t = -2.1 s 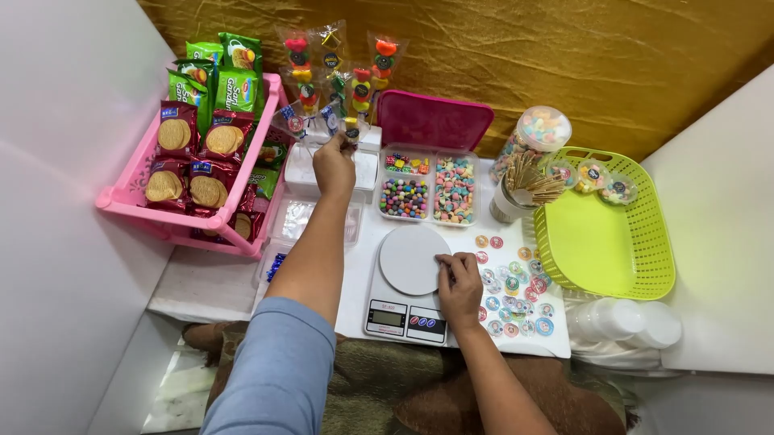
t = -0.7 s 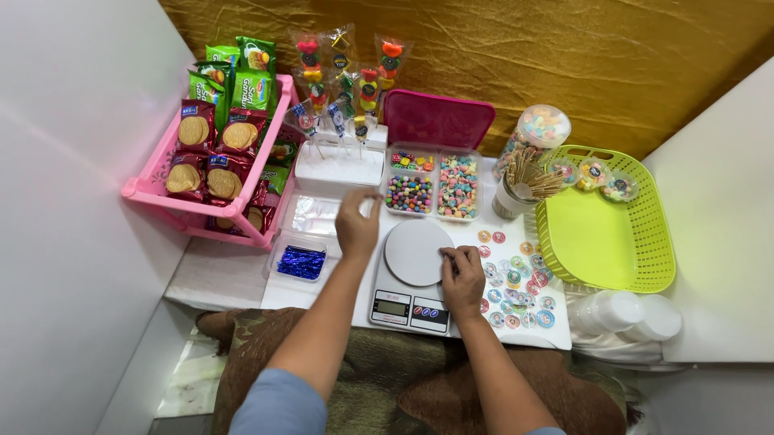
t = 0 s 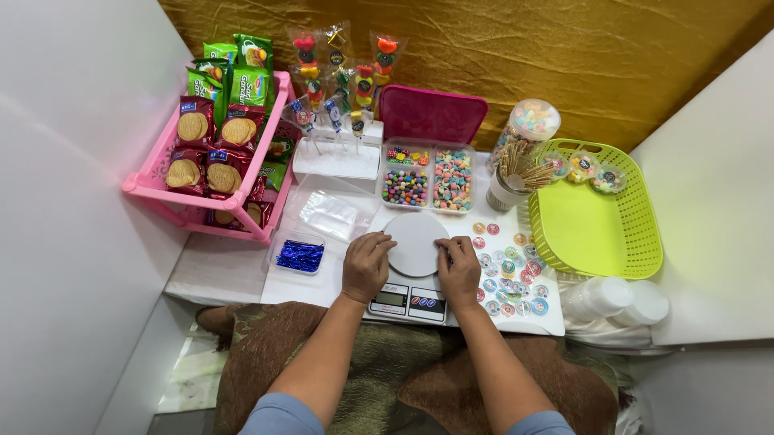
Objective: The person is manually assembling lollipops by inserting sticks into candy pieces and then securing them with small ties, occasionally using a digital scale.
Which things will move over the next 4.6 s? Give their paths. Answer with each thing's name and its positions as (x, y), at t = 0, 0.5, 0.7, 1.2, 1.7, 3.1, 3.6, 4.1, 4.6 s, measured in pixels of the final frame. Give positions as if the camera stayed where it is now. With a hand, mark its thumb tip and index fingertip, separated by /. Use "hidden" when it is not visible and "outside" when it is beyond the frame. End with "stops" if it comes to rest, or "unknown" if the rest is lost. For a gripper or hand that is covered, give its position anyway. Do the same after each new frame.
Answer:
left hand: (384, 246)/(396, 244) (401, 255)/(398, 248) (389, 250)/(389, 251) (386, 247)/(385, 242) (382, 242)/(380, 234) (413, 225)/(417, 220) (411, 228)/(420, 226) (404, 221)/(416, 223) (404, 219)/(416, 221)
right hand: (443, 249)/(436, 244) (529, 216)/(531, 203) (537, 198)/(543, 185) (531, 193)/(534, 189) (540, 189)/(544, 187) (437, 263)/(434, 244) (433, 260)/(426, 256) stops

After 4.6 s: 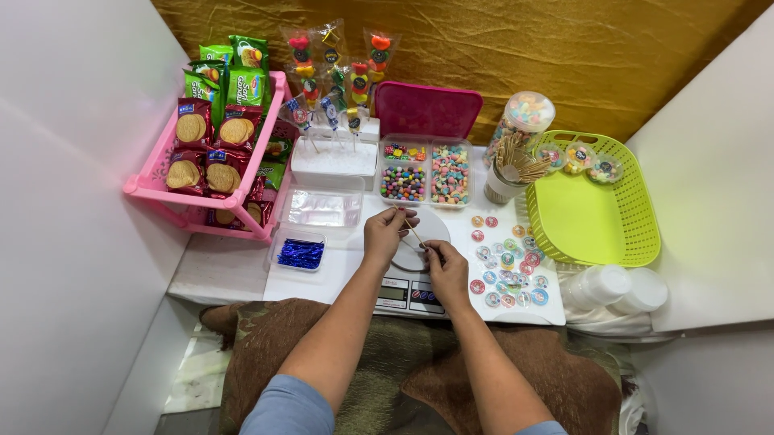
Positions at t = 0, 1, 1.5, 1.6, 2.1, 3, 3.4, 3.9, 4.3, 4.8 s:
wooden stick: (414, 232) (422, 229) (428, 221) (428, 221) (428, 221) (430, 220) (429, 222) (423, 224) stops
orange candy piece: hidden hidden hidden hidden hidden hidden (410, 179) (406, 200) stops
left hand: (401, 211)/(413, 212) (412, 214)/(411, 202) (388, 182)/(396, 175) (397, 189)/(400, 164) (417, 167)/(421, 148) (415, 150)/(419, 147) (414, 189)/(410, 172) (404, 206)/(404, 191) stops
right hand: (431, 250)/(423, 248) (434, 249)/(427, 244) (438, 247)/(434, 242) (439, 247)/(434, 242) (438, 248)/(434, 240) (441, 246)/(436, 238) (440, 248)/(435, 240) (437, 251)/(433, 241) stops

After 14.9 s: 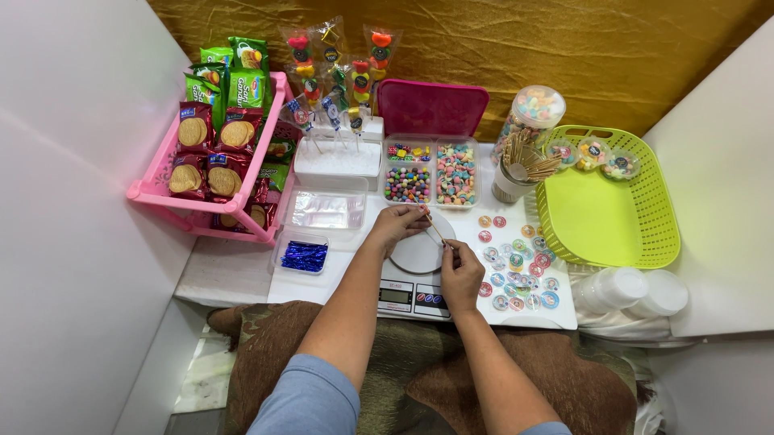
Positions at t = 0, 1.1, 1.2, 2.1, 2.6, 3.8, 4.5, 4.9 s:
left hand: (425, 210)/(424, 214) (426, 213)/(426, 215) (425, 211)/(425, 214) (410, 164)/(417, 152) (418, 163)/(428, 150) (406, 186)/(399, 181) (399, 191)/(393, 189) (399, 193)/(395, 189)

